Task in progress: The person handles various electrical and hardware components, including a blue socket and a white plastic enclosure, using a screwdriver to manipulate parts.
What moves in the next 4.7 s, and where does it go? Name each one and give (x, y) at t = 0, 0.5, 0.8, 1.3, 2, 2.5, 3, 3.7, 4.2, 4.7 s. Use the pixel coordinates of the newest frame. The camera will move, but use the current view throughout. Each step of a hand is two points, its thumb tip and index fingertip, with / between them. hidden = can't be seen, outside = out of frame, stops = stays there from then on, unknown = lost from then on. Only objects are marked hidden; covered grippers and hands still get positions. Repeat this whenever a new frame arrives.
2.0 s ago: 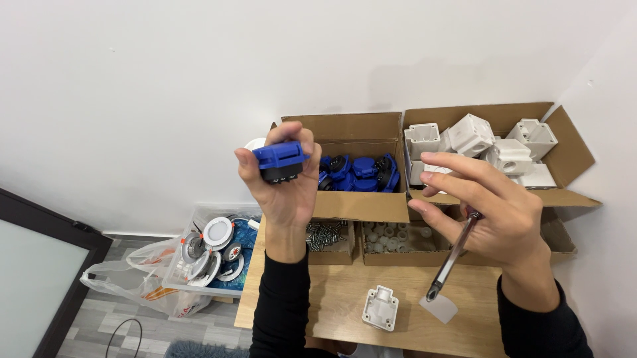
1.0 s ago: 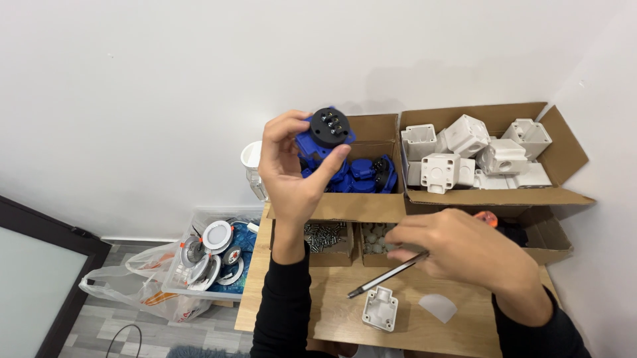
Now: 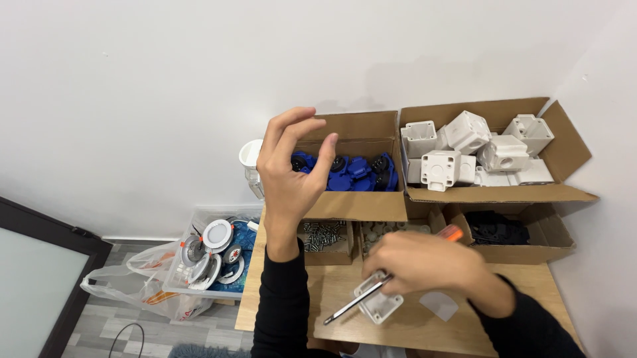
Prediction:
white plastic enclosure: (378, 298) (417, 222) (418, 220) (395, 203) (397, 193) (391, 190) (396, 198) (393, 197) (345, 197) (383, 236)
orange-handled screwdriver: (396, 273) (453, 243) (466, 240) (496, 229) (511, 259) (486, 267) (474, 257) (495, 248) (484, 276) (496, 295)
left hand: (331, 134)/(324, 125) (402, 229)/(406, 169) (412, 253)/(425, 182) (399, 234)/(386, 167) (394, 215)/(363, 168) (398, 210)/(384, 161) (409, 216)/(390, 168) (405, 220)/(386, 163) (376, 245)/(358, 168) (404, 280)/(378, 205)
right hand: (386, 286)/(374, 284) (423, 204)/(420, 193) (428, 198)/(432, 190) (448, 185)/(452, 172) (464, 206)/(474, 177) (445, 215)/(454, 183) (433, 214)/(445, 178) (459, 269)/(443, 179) (469, 283)/(470, 258) (472, 293)/(462, 279)

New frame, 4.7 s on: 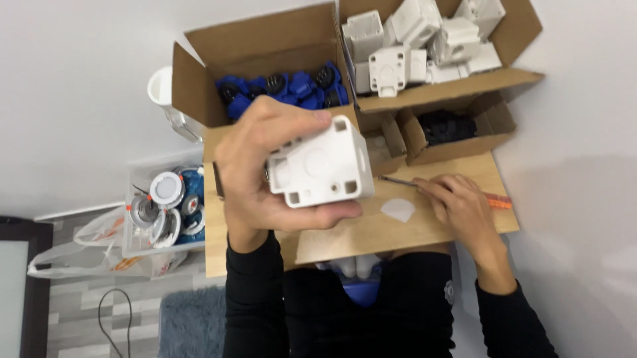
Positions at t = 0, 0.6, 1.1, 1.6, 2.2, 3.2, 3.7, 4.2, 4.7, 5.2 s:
white plastic enclosure: (321, 165) (366, 226) (365, 227) stops
thin translucent plastic scraper: (398, 210) (394, 209) (406, 233) (384, 222) (379, 224) (382, 226) (384, 225) (381, 227) (372, 211) (365, 211)
left hand: (360, 203)/(318, 125) (380, 243)/(364, 206) (379, 244)/(364, 208) (378, 247)/(366, 210) (376, 248)/(366, 211) (374, 250)/(366, 212) (374, 251)/(365, 213) (373, 253)/(365, 214) (375, 250)/(356, 220) (376, 252)/(354, 223)
right hand: (426, 195)/(417, 183) (396, 235)/(398, 208) (419, 239)/(414, 235) (387, 227)/(375, 226) (381, 231)/(372, 231) (380, 231)/(373, 231) (380, 231)/(373, 230) (379, 232)/(372, 232) (370, 212)/(364, 208) (365, 212)/(359, 210)

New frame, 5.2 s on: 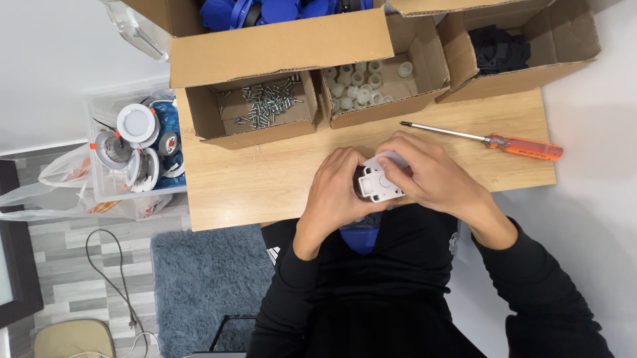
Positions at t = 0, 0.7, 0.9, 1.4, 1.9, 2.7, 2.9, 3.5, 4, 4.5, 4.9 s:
thin translucent plastic scraper: (392, 160) (392, 161) (393, 160) (393, 156) (397, 155) (393, 155) (391, 155) (392, 153) (392, 152) (396, 156) (406, 179)
right hand: (382, 159)/(375, 155) (382, 160)/(375, 158) (382, 159)/(376, 157) (381, 159)/(376, 157) (389, 159)/(378, 153) (385, 165)/(370, 158) (385, 164)/(372, 158) (386, 165)/(377, 161) (385, 164)/(377, 162) (385, 167)/(378, 166) (392, 188)/(386, 188)

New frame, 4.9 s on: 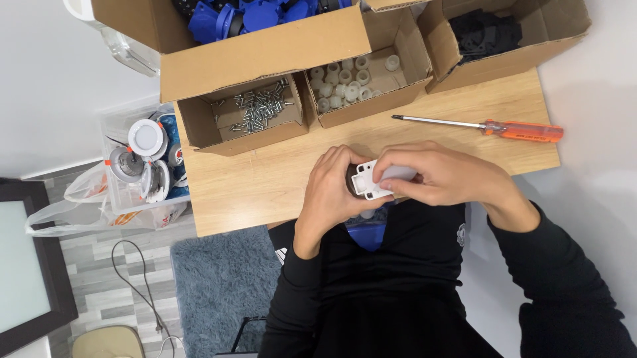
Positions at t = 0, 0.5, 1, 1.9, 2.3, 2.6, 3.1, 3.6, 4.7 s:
white plastic enclosure: (372, 181) (371, 180) (371, 181) (370, 181) (370, 181) (370, 181) (368, 181) (367, 182) (380, 154)
thin translucent plastic scraper: (397, 174) (393, 176) (392, 175) (390, 176) (389, 176) (389, 176) (405, 141) (376, 136) hidden
left hand: (388, 201)/(364, 166) (386, 200)/(364, 166) (387, 201)/(363, 167) (387, 200)/(364, 168) (387, 200)/(364, 167) (386, 200)/(363, 167) (390, 200)/(379, 157) (382, 200)/(364, 154) (373, 189)/(345, 136)
right hand: (383, 183)/(378, 184) (380, 185)/(377, 187) (378, 186)/(378, 187) (379, 184)/(377, 187) (378, 185)/(376, 188) (378, 187)/(374, 188) (402, 145)/(396, 140) (395, 155)/(387, 141) (388, 170)/(393, 113)

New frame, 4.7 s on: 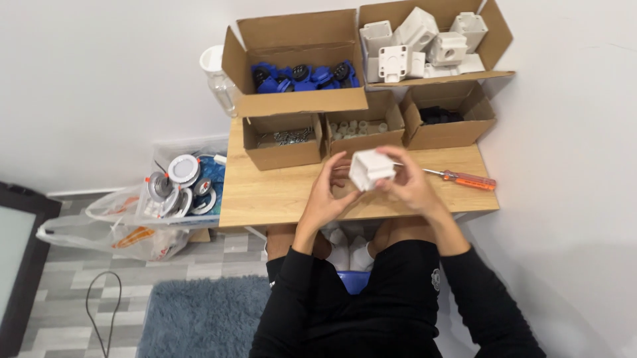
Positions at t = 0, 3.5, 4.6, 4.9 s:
white downlight trim ring: (179, 203) (167, 202) (256, 201) (256, 201)
left hand: (364, 194)/(349, 153) (165, 193)/(169, 198) (179, 169)/(168, 167) (173, 189)/(157, 194)

